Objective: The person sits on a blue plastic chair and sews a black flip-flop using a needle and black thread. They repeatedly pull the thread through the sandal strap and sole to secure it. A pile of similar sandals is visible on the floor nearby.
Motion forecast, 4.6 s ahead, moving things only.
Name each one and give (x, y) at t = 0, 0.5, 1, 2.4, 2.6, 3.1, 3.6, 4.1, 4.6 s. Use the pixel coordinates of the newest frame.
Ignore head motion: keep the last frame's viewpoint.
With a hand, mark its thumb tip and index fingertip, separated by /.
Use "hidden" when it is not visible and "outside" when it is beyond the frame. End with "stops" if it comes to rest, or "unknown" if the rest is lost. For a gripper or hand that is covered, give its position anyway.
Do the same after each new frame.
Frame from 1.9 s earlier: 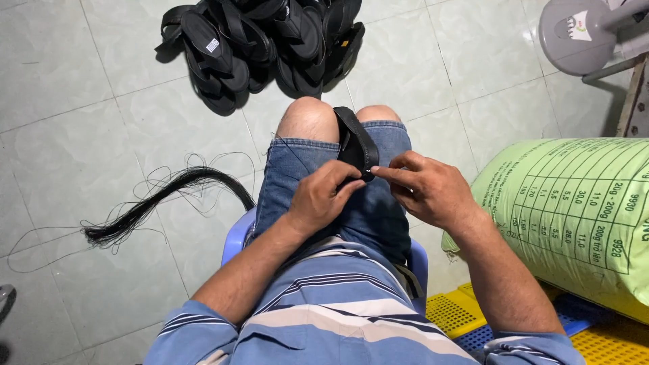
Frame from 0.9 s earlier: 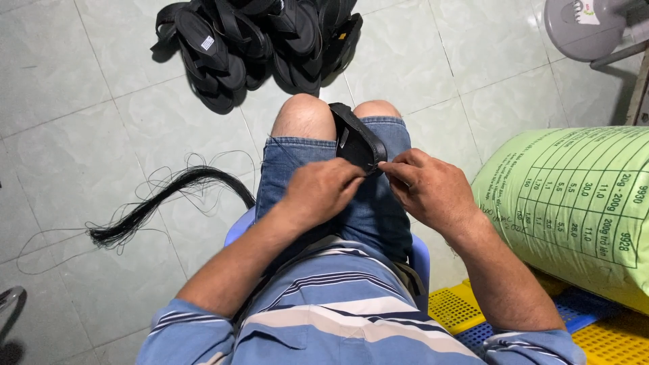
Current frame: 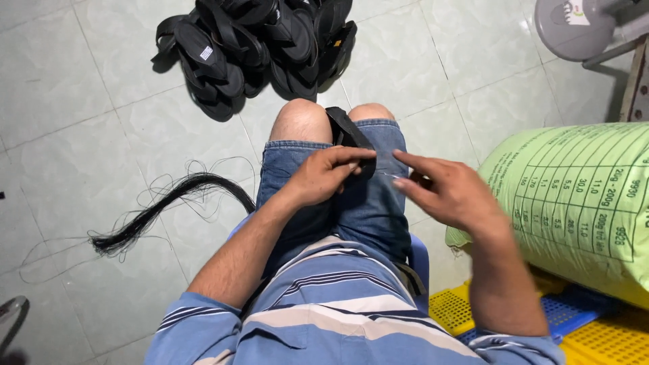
brass-handled sewing needle: (404, 176) (395, 182) (423, 166) (409, 148) (378, 169) (376, 168) (388, 166) (379, 184) (379, 189)
black sewing thread strand: (383, 172) (372, 174) (390, 160) (292, 159) (274, 155) (297, 176) (303, 170) (359, 186) (368, 187)
left hand: (355, 165)/(373, 153) (342, 185)/(346, 155) (337, 171)/(340, 163) (242, 131)/(255, 138) (212, 144)/(202, 153) (359, 177)/(358, 171) (375, 175)/(375, 169) (348, 203)/(351, 203) (359, 190)/(378, 173)
right hand: (398, 188)/(395, 156) (378, 182)/(379, 190) (418, 146)/(432, 153) (412, 158)/(398, 137) (391, 180)/(372, 167) (390, 177)/(368, 168) (395, 175)/(384, 166) (385, 199)/(374, 187) (389, 208)/(374, 186)

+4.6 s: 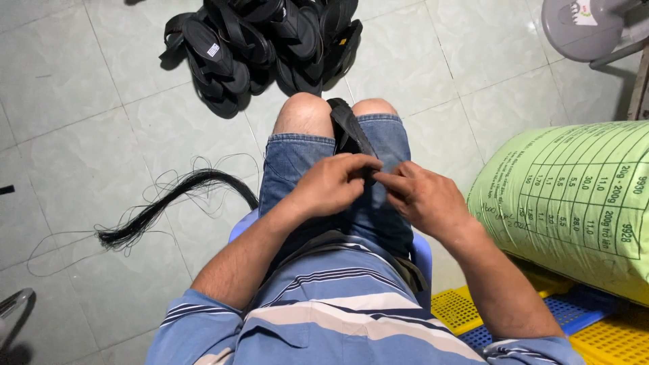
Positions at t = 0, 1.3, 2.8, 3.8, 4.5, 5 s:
brass-handled sewing needle: (381, 178) (548, 140) (406, 162) (385, 169) (380, 172) (410, 168)
black sewing thread strand: (370, 176) (447, 130) (270, 157) (306, 176) (365, 171) (383, 168)
left hand: (361, 179)/(381, 162) (333, 182)/(341, 178) (164, 143)/(139, 127) (371, 176)/(372, 172) (355, 172)/(358, 154) (350, 168)/(367, 152)
right hand: (391, 197)/(377, 175) (558, 108)/(581, 94) (413, 175)/(395, 157) (392, 176)/(379, 170) (389, 182)/(378, 170) (397, 185)/(393, 154)

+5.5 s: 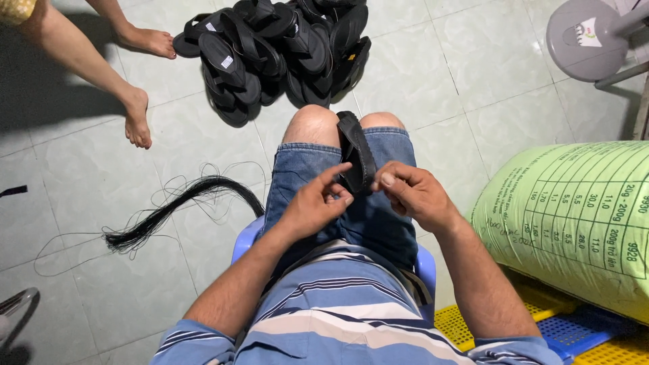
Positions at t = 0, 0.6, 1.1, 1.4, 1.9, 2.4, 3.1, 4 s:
black flip-flop: (356, 152) (357, 154) (358, 151) (359, 152) (364, 137) (358, 138) (353, 142) (360, 137)
brass-handled sewing needle: (391, 181) (492, 157) (408, 188) (412, 183) (390, 203) (391, 165) (417, 164) (388, 180)
black sewing thread strand: (372, 184) (423, 167) (378, 181) (378, 182) hidden hidden (327, 171) (317, 180)
left hand: (347, 203)/(350, 165) (339, 192)/(347, 185) (360, 208)/(353, 167) (352, 178)/(363, 169) (366, 206)/(370, 164) (372, 188)/(363, 143) (316, 173)/(328, 173) (373, 188)/(373, 182)
right hand: (382, 172)/(376, 186) (489, 142)/(505, 114) (388, 195)/(382, 178) (390, 181)/(387, 177) (369, 202)/(386, 158) (369, 178)/(375, 139) (403, 172)/(396, 149) (403, 192)/(380, 178)

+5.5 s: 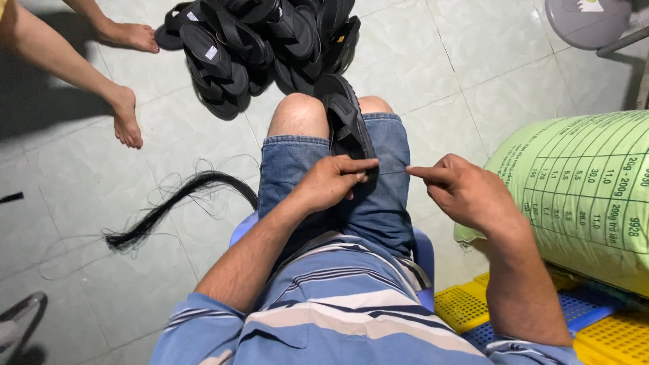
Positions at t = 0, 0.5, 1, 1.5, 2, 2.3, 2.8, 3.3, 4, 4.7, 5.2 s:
brass-handled sewing needle: (418, 174) (391, 184) (462, 168) (394, 180) (387, 197) (387, 172) (373, 176) (375, 178) (370, 183) (409, 179) (386, 192)
black sewing thread strand: (390, 172) (370, 177) (418, 154) (344, 197) (360, 192) (295, 162) (296, 175) (302, 183) (353, 184) (383, 179) (366, 188)
left hand: (359, 174)/(375, 160) (347, 191)/(352, 159) (339, 182)/(346, 173) (336, 214)/(352, 218) (354, 198)/(357, 162) (259, 145)/(266, 145) (357, 188)/(358, 174) (363, 182)/(364, 180) (341, 193)/(343, 193) (352, 177)/(366, 167) (344, 199)/(346, 178)
right hand: (431, 188)/(414, 173) (379, 182)/(375, 185) (463, 140)/(476, 138) (377, 176)/(371, 174) (373, 192)/(371, 194) (390, 184)/(377, 169) (388, 185)/(369, 174) (390, 186)/(370, 177) (376, 196)/(364, 183) (417, 192)/(402, 175) (371, 193)/(374, 199)

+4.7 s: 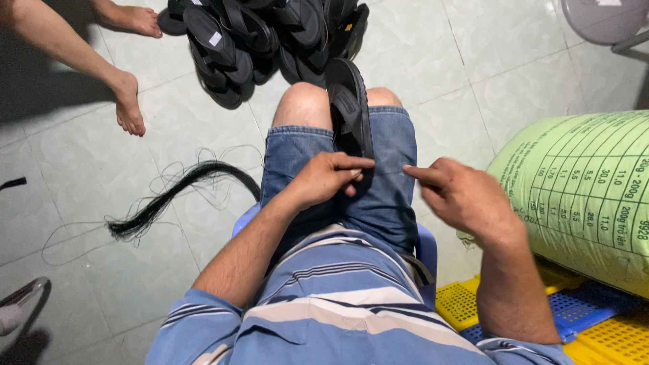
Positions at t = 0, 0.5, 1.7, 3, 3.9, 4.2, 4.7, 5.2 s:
black flip-flop: (349, 117) (350, 121) (351, 123) (350, 115) (351, 124) (349, 123) (349, 124) (349, 130)
brass-handled sewing needle: (414, 174) (390, 187) (395, 178) (372, 173) (369, 181) (373, 184) (405, 185) (397, 191)
black sewing thread strand: (387, 173) (369, 183) (365, 180) (300, 176) (347, 183) (361, 183) (381, 181) (373, 188)
left hand: (356, 172)/(370, 161) (347, 194)/(349, 172) (353, 199)/(349, 160) (355, 182)/(356, 175) (338, 195)/(333, 194) (352, 191)/(361, 183) (348, 180)/(368, 170) (351, 193)/(359, 161)
right hand: (422, 188)/(407, 170) (375, 189)/(378, 194) (380, 175)/(372, 170) (387, 182)/(368, 171) (376, 191)/(367, 181) (375, 193)/(365, 182) (414, 197)/(396, 179) (380, 186)/(379, 197)

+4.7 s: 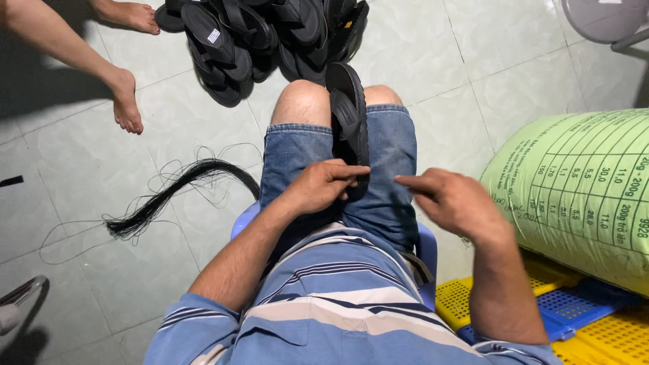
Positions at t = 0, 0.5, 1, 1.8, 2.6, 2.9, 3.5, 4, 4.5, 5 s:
brass-handled sewing needle: (406, 184) (397, 189) (398, 172) (390, 185) (374, 178) (371, 178) (369, 180) (373, 181) (375, 183) (396, 179)
black sewing thread strand: (381, 179) (373, 186) (374, 178) (365, 186) (284, 160) (292, 176) (299, 184) (360, 181) (363, 180) (370, 174)
left hand: (348, 179)/(368, 168) (351, 192)/(359, 160) (336, 178)/(343, 172) (355, 200)/(345, 166) (215, 138)/(220, 126) (355, 193)/(354, 179) (357, 186)/(360, 183) (351, 185)/(358, 179) (352, 181)/(368, 166) (355, 189)/(367, 164)
right hand: (414, 195)/(396, 178) (380, 185)/(379, 195) (391, 162)/(384, 160) (374, 181)/(367, 176) (382, 187)/(370, 175) (384, 188)/(366, 177) (377, 190)/(366, 179) (376, 190)/(366, 180) (391, 201)/(371, 182) (373, 178)/(373, 173)

